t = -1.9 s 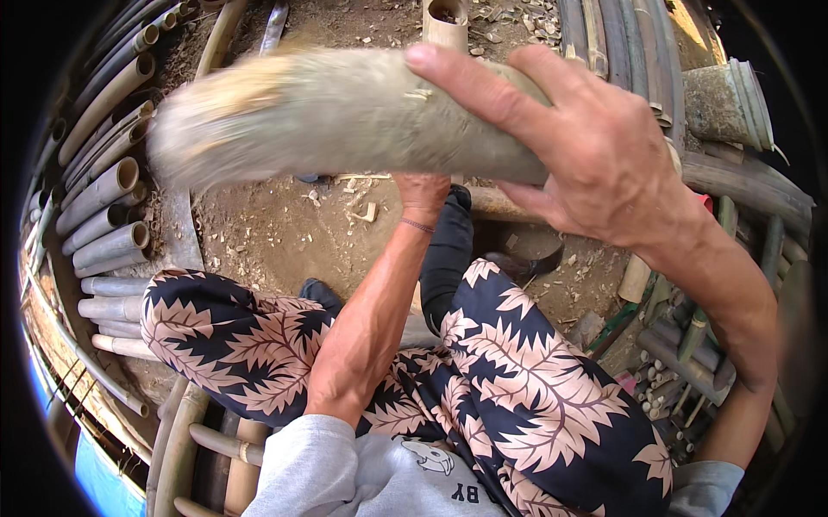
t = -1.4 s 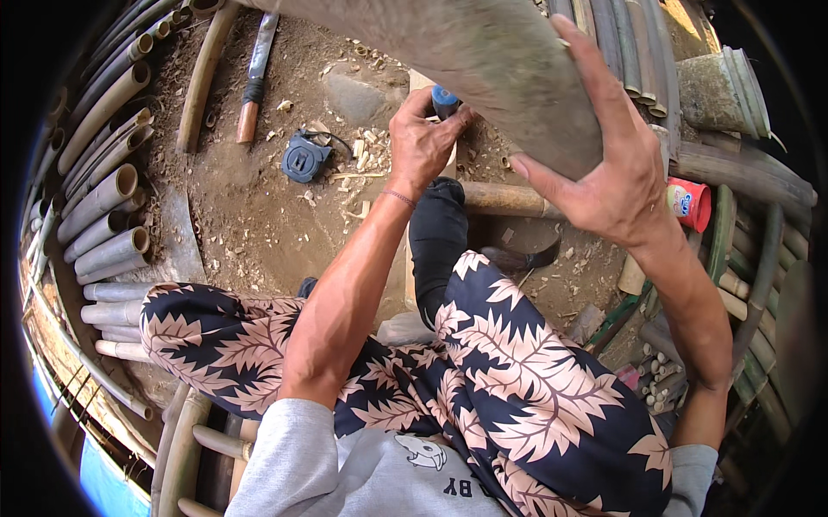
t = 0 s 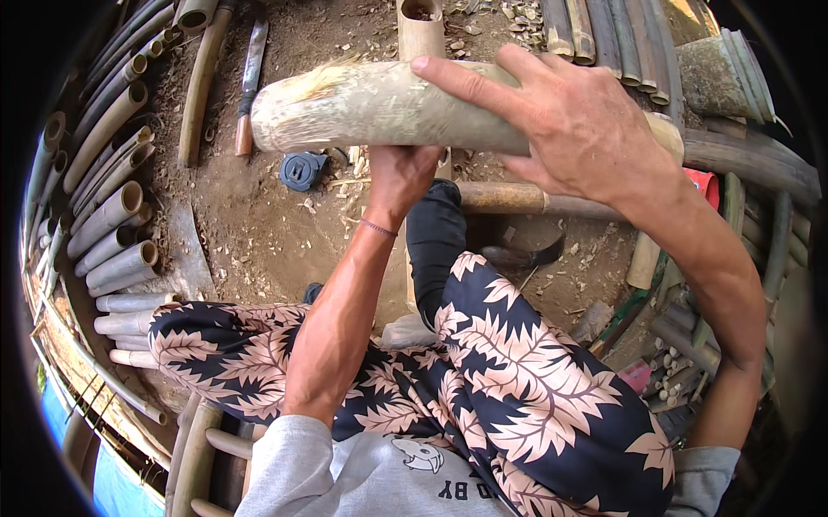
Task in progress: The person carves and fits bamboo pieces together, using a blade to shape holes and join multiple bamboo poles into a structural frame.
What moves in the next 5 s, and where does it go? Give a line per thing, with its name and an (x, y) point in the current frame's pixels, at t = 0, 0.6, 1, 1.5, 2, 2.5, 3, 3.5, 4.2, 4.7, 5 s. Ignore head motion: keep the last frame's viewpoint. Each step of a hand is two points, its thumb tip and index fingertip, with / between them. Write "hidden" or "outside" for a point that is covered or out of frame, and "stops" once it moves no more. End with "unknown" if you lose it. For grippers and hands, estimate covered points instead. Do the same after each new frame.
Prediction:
thick wooden club mallet: (440, 110) (462, 94) (580, 107) (678, 160) (669, 184) (561, 130) (625, 156) (589, 147) (514, 98) (605, 151) (623, 164)
blue-handled chisel: hidden (453, 131) (419, 100) (468, 84) (519, 106) (529, 103) (540, 100) (515, 116) (527, 111) (537, 108) (521, 109)
left hand: (440, 122)/(439, 114) (509, 144)/(493, 135) (444, 84)/(437, 104) (449, 99)/(428, 78) (480, 118)/(493, 84) (451, 127)/(470, 94) (498, 119)/(504, 85) (480, 125)/(497, 99) (421, 117)/(431, 95) (499, 123)/(501, 90) (487, 125)/(487, 95)
right hand: (510, 140)/(410, 60) (526, 185)/(550, 75) (567, 180)/(645, 60) (597, 205)/(654, 140) (609, 213)/(640, 161) (518, 193)/(565, 113) (620, 182)/(649, 110) (533, 199)/(580, 126) (496, 182)/(541, 83) (596, 174)/(627, 88) (606, 171)/(618, 115)

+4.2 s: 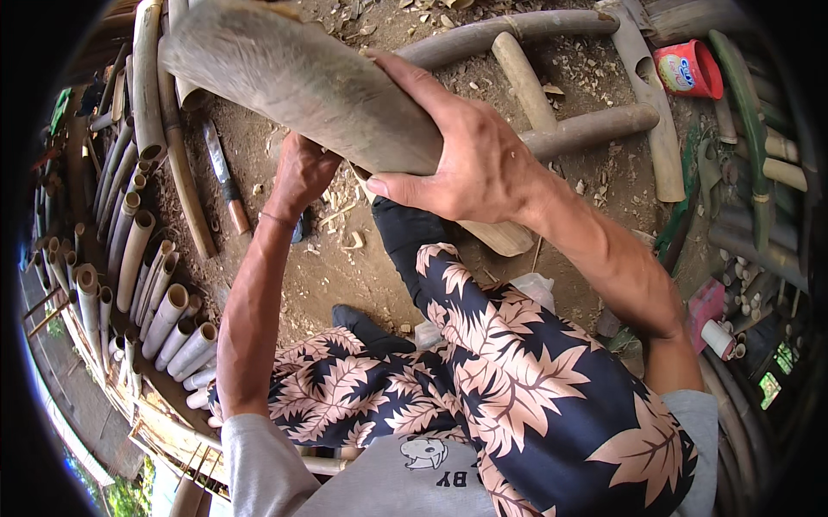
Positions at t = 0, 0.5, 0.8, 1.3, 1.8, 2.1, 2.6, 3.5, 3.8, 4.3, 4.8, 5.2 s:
thick wooden club mallet: (349, 110) (458, 95) (477, 101) (396, 121) (332, 129) (317, 161) (392, 67) (640, 261) (614, 247) stops
blue-handled chisel: (374, 109) (366, 106) (371, 109) hidden hidden hidden (356, 116) (284, 235) (293, 269) (299, 275) stops
joined bamboo frame: (525, 84) (525, 84) (525, 84) (525, 84) (525, 84) (525, 84) (525, 84) (525, 84) (525, 84) (525, 84) (525, 84) (577, 78)
curved sickle knife with dark handle: (496, 231) (496, 231) (496, 231) (496, 231) (496, 231) (496, 231) (496, 231) (496, 231) (543, 237) (586, 241) (693, 314) (687, 279)
left hand: (347, 144)/(345, 120) (399, 117)/(386, 86) (398, 121)/(386, 94) (377, 133)/(377, 112) (354, 171)/(357, 155) (359, 182)/(350, 160) (376, 117)/(373, 94) (311, 222)/(323, 213) (317, 260)/(315, 249) (307, 186)/(301, 171) (307, 142)/(299, 117) (392, 90)/(382, 46)
right hand: (383, 190)/(385, 68) (428, 142)/(457, 9) (479, 118)/(492, 38) (412, 181)/(435, 74) (384, 218)/(375, 63) (382, 213)/(331, 99) (383, 145)/outside (608, 262)/(641, 252) (510, 209)/(539, 216) (527, 215)/(555, 213) (661, 279)/(666, 290) (657, 277)/(665, 286)

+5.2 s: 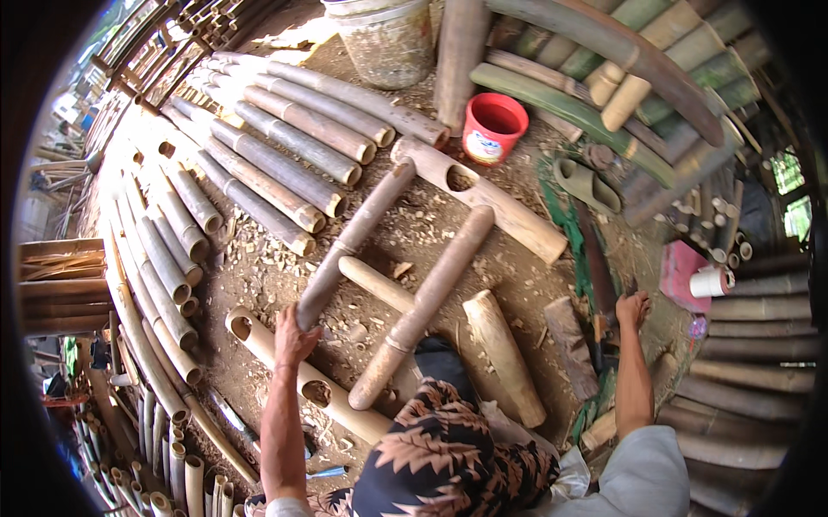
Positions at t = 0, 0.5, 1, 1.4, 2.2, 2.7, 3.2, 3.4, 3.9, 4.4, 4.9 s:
joined bamboo frame: (376, 284) (387, 296) (134, 266) (272, 300) (401, 333) (433, 335) (425, 332) (425, 320) (459, 305) (427, 319) (428, 315)
left hand: (317, 331)/(295, 302) (321, 338)/(308, 313) (162, 389)/(147, 353) (313, 361)/(312, 338) (380, 408)/(393, 391) (344, 435)/(348, 425) (367, 431)/(354, 422) (364, 434)/(356, 424) (391, 403)/(383, 401) (387, 399)/(366, 409) (414, 425)/(395, 411)
right hand: (629, 297)/(642, 295) (433, 305)/(432, 302) (121, 174)/(161, 98) (174, 274)/(149, 251) (362, 319)/(339, 309) (393, 322)/(368, 310) (385, 320)/(355, 297) (465, 337)/(477, 301) (580, 392)/(597, 378) (563, 408)/(571, 388) (537, 405)/(542, 387)

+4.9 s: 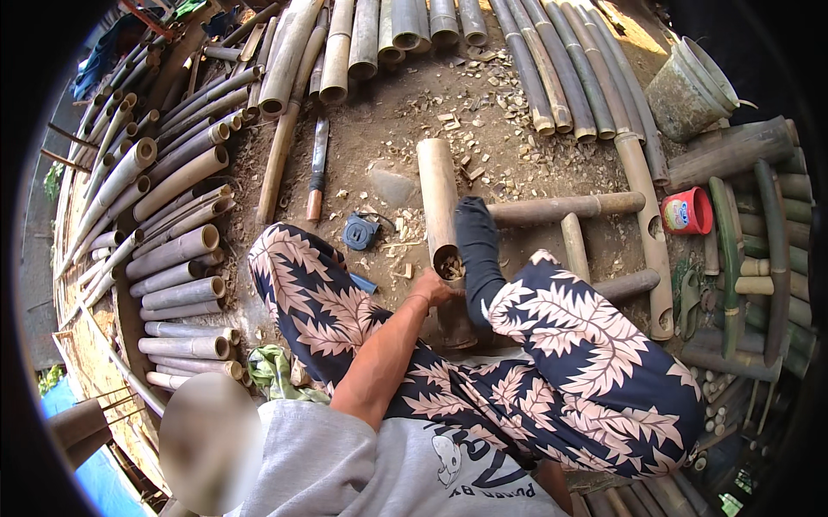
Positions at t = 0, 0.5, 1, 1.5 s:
machete with orange wooden handle: (317, 171) (323, 169) (360, 164) (666, 183)
left hand: (450, 312)/(443, 288) (327, 208)/(313, 206) (365, 203)/(362, 210) (382, 227)/(370, 223)
right hand: (523, 391)/(535, 384) (605, 306)/(612, 291) (396, 169)/(406, 183) (656, 178)/(644, 174)

